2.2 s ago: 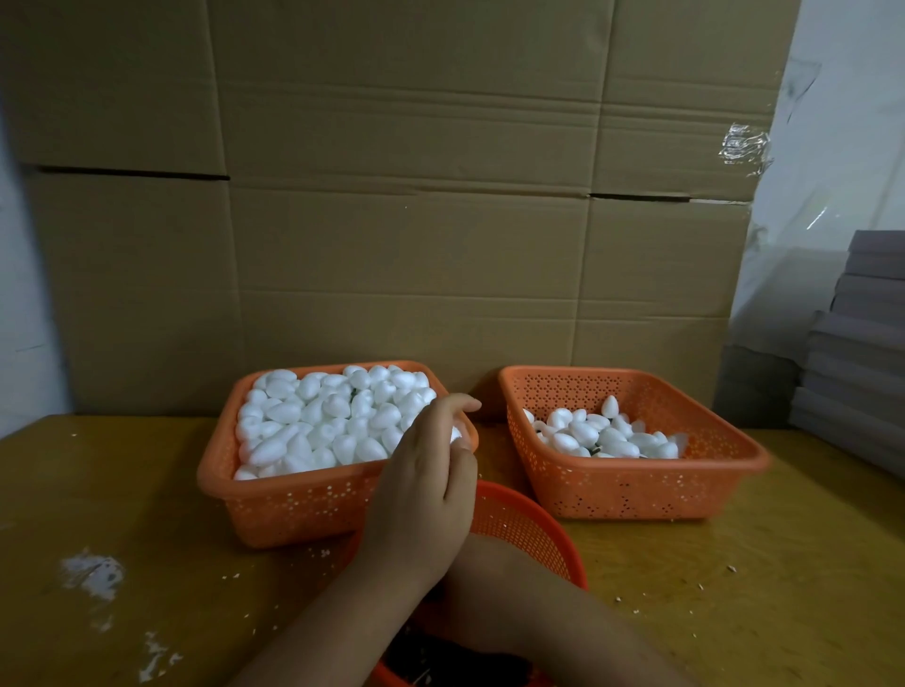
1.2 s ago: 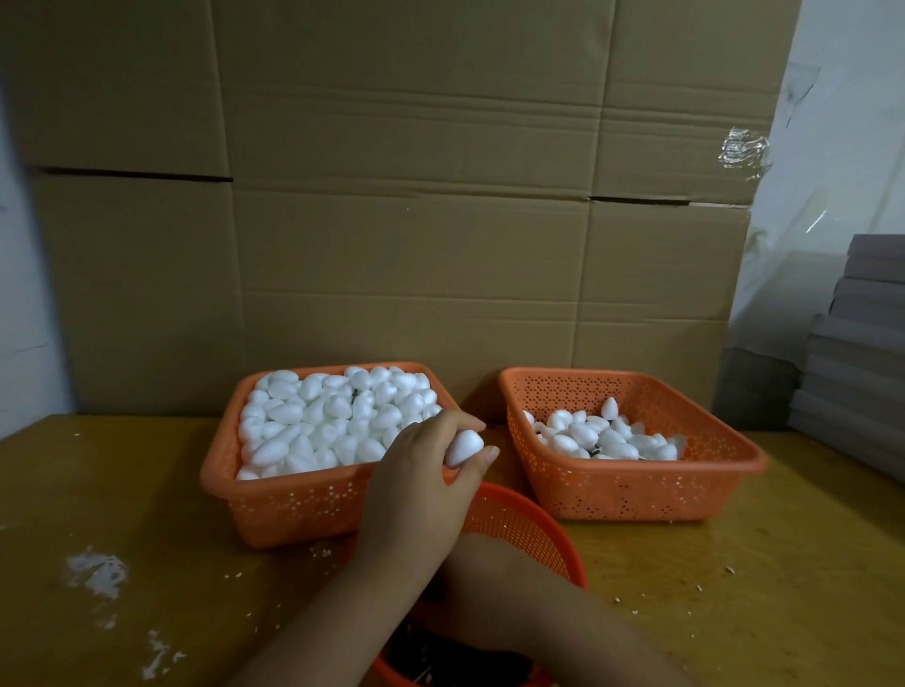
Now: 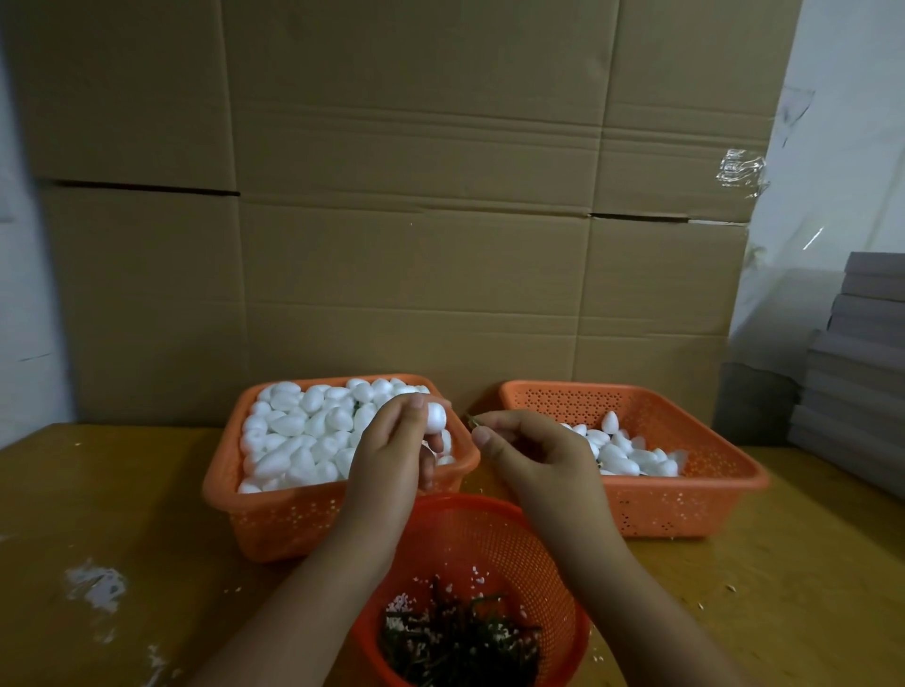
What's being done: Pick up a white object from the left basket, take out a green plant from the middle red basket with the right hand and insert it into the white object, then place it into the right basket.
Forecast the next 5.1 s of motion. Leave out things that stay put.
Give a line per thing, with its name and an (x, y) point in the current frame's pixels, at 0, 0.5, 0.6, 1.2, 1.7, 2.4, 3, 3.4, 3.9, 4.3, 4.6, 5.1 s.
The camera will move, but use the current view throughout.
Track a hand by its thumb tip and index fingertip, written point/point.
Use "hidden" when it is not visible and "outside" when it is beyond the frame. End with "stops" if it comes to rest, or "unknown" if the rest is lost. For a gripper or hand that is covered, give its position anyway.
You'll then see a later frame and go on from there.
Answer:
white foam egg-shaped bud: (434, 418) (443, 423) (445, 425) (462, 438) (456, 432) (463, 437) (469, 426) (474, 425) (465, 427) (472, 427) (473, 425) (479, 433)
short green plant stem: (470, 421) (467, 430) (467, 430) (476, 436) (470, 434) (475, 438) hidden hidden hidden hidden hidden hidden
left hand: (414, 399)/(448, 409) (426, 404)/(460, 414) (427, 405)/(461, 414) (453, 407)/(481, 431) (440, 407)/(472, 425) (449, 410)/(481, 433) (444, 399)/(473, 405) (459, 408)/(473, 415) (473, 425)/(474, 409) (476, 434)/(476, 405) (465, 420)/(467, 404) (481, 431)/(484, 416)
right hand: (476, 431)/(471, 424) (483, 434)/(474, 423) (484, 432)/(480, 425) (467, 439)/(478, 432) (479, 432)/(471, 436) (478, 427)/(476, 449) (492, 426)/(485, 441) (491, 427)/(486, 426) (496, 420)/(489, 441) (499, 422)/(494, 451) (498, 426)/(489, 435) (498, 426)/(490, 424)

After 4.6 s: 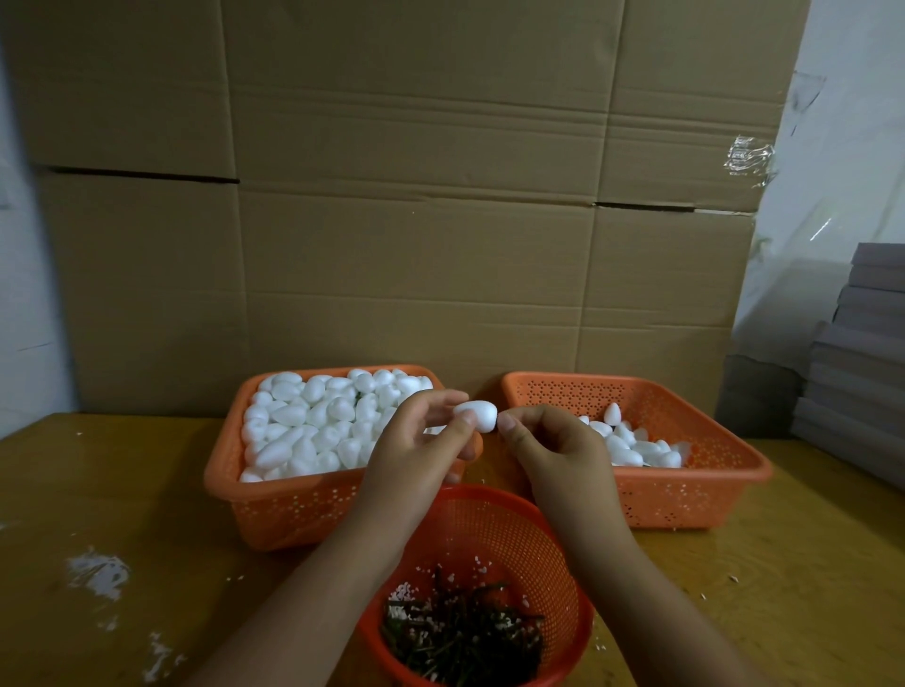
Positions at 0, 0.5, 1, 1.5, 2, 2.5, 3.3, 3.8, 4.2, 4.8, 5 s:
white foam egg-shaped bud: (477, 415) (482, 423) (484, 418) (478, 423) (489, 576) (467, 578) (480, 435) (476, 415) (464, 414) (474, 413) (486, 421)
short green plant stem: hidden hidden (462, 418) hidden hidden hidden hidden (455, 410) (460, 406) (468, 400) (477, 411)
left hand: (469, 410)/(470, 394) (485, 421)/(487, 406) (482, 425)/(481, 408) (494, 420)/(491, 404) (467, 434)/(477, 430) (474, 440)/(488, 434) (480, 441)/(486, 405) (475, 423)/(466, 401) (476, 417)/(473, 411) (489, 419)/(479, 412) (493, 436)/(488, 414)
right hand: (502, 416)/(493, 425) (502, 416)/(494, 414) (518, 420)/(503, 413) (503, 432)/(473, 406) (508, 457)/(483, 462) (451, 568)/(479, 557) (498, 439)/(483, 413) (512, 430)/(486, 431) (501, 434)/(460, 397) (489, 415)/(467, 393) (475, 423)/(469, 403)

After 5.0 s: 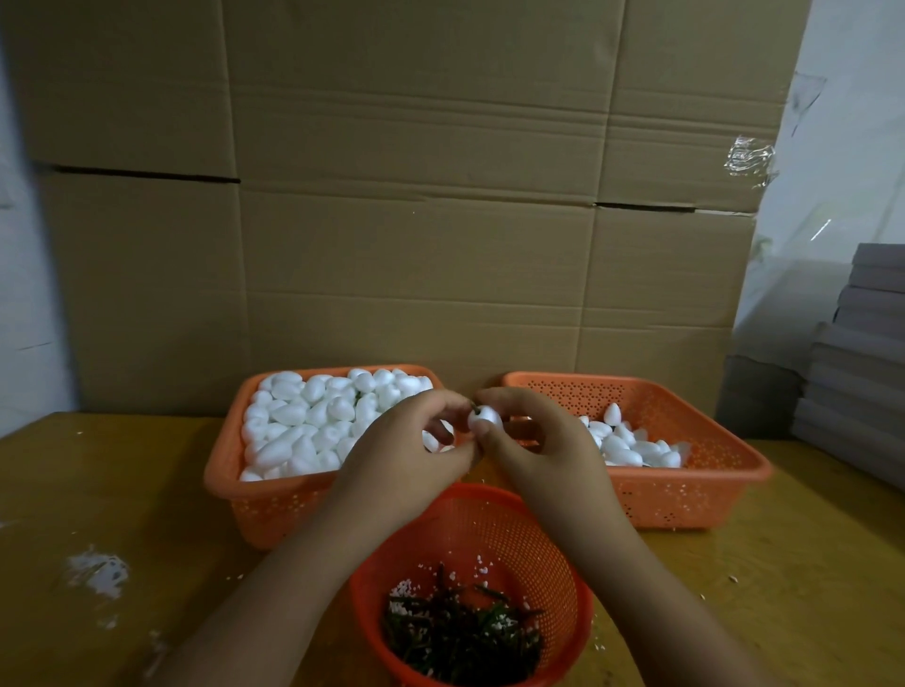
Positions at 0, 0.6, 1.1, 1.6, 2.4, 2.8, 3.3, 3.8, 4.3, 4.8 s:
white foam egg-shaped bud: hidden hidden hidden hidden (418, 412) (473, 453) (478, 449) (467, 437) (470, 446) (460, 442)
left hand: (493, 436)/(487, 414) (400, 433)/(389, 420) (399, 442)/(387, 470) (405, 441)/(381, 488) (422, 419)/(455, 401) (501, 458)/(501, 441) (486, 455)/(498, 448) (477, 452)/(489, 418) (502, 446)/(495, 436) (488, 455)/(475, 424)
right hand: (474, 423)/(468, 403) (571, 417)/(569, 378) (388, 630)/(377, 598) (383, 632)/(380, 599) (385, 613)/(382, 584) (385, 621)/(416, 606) (382, 614)/(409, 602) (382, 611)/(404, 592) (381, 607)/(403, 586) (393, 605)/(403, 588)

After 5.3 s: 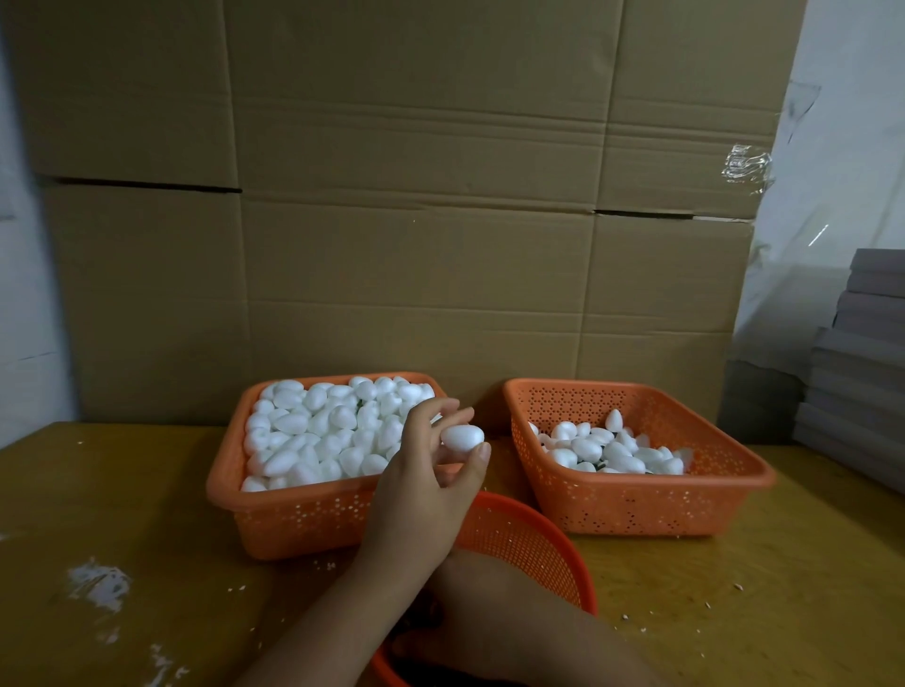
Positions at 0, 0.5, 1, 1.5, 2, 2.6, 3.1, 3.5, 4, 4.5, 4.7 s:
white foam egg-shaped bud: (462, 439) (455, 442) (430, 441) (443, 446) (469, 446) (466, 441) (453, 454) (443, 451) (448, 455) stops
left hand: (483, 450)/(464, 408) (455, 433)/(479, 448) (413, 403)/(459, 458) (444, 408)/(452, 475) (501, 456)/(484, 456) (486, 462)/(488, 415) (451, 479)/(482, 455) (453, 489)/(470, 459) (451, 451)/(484, 441) (474, 450)/(485, 438) (477, 448)/(489, 447)
right hand: (391, 617)/(377, 561) (395, 625)/(382, 571) (392, 633)/(386, 598) stops

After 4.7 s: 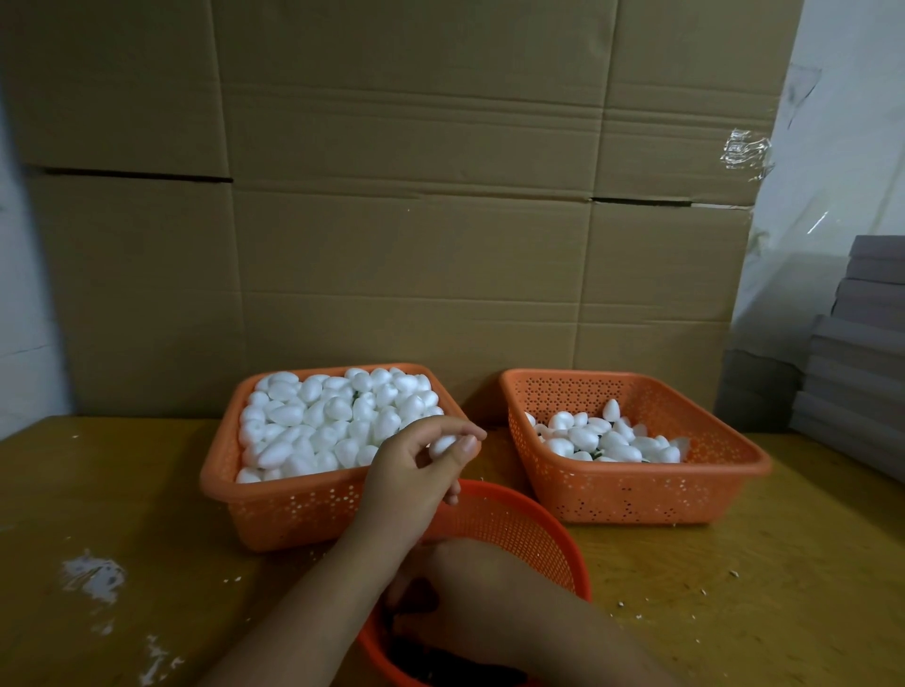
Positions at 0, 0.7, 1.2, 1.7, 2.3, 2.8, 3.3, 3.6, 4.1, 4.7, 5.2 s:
white foam egg-shaped bud: (443, 446) (450, 438) (448, 418) (460, 421) (470, 430) (470, 438) (459, 434) (466, 425) (466, 431) (458, 433) (469, 433)
short green plant stem: hidden hidden (464, 448) (474, 429) (474, 438) (480, 438) (477, 435) hidden hidden hidden hidden
left hand: (472, 438)/(484, 437) (455, 443)/(474, 410) (455, 419)/(462, 401) (464, 417)/(472, 404) (462, 417)/(484, 432) (462, 423)/(487, 421) (458, 416)/(466, 421) (465, 417)/(477, 420) (480, 440)/(484, 418) (473, 427)/(476, 431) (481, 440)/(475, 410)
right hand: (394, 606)/(382, 591) (428, 558)/(401, 557) (452, 447)/(447, 455) (481, 427)/(469, 433) (478, 440)/(478, 436) (486, 436)/(488, 435) (483, 433)/(478, 445) (496, 423)/(487, 452) (503, 419)/(498, 469) (495, 432)/(486, 432) (505, 422)/(498, 451)

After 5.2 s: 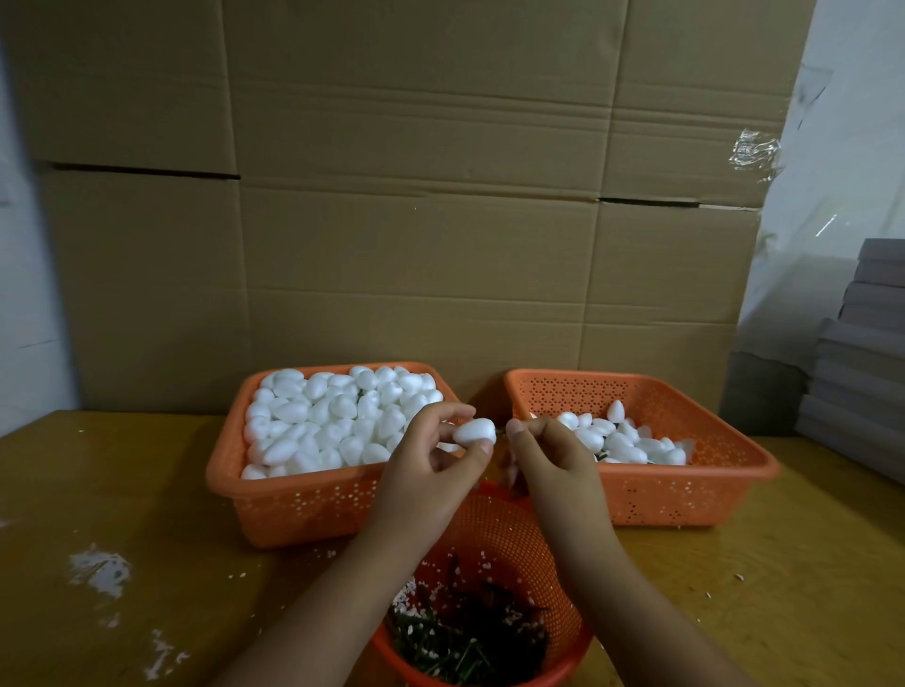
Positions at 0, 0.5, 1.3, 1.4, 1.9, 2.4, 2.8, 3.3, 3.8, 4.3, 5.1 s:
short green plant stem: hidden hidden hidden hidden hidden hidden (465, 423) (482, 428) (500, 433) (502, 438) hidden
left hand: (486, 439)/(481, 409) (492, 442)/(493, 428) (489, 444)/(485, 418) (490, 445)/(487, 421) (497, 443)/(493, 433) (491, 457)/(491, 434) (491, 433)/(484, 415) (504, 455)/(498, 442) (491, 443)/(490, 431) (491, 443)/(488, 431) (492, 460)/(498, 431)
right hand: (511, 422)/(504, 451) (514, 420)/(511, 465) (508, 423)/(501, 456) (510, 423)/(504, 462) (508, 424)/(502, 443) (463, 445)/(448, 411) (506, 422)/(490, 449) (484, 432)/(463, 420) (507, 423)/(489, 437) (511, 435)/(502, 453) (478, 436)/(454, 416)

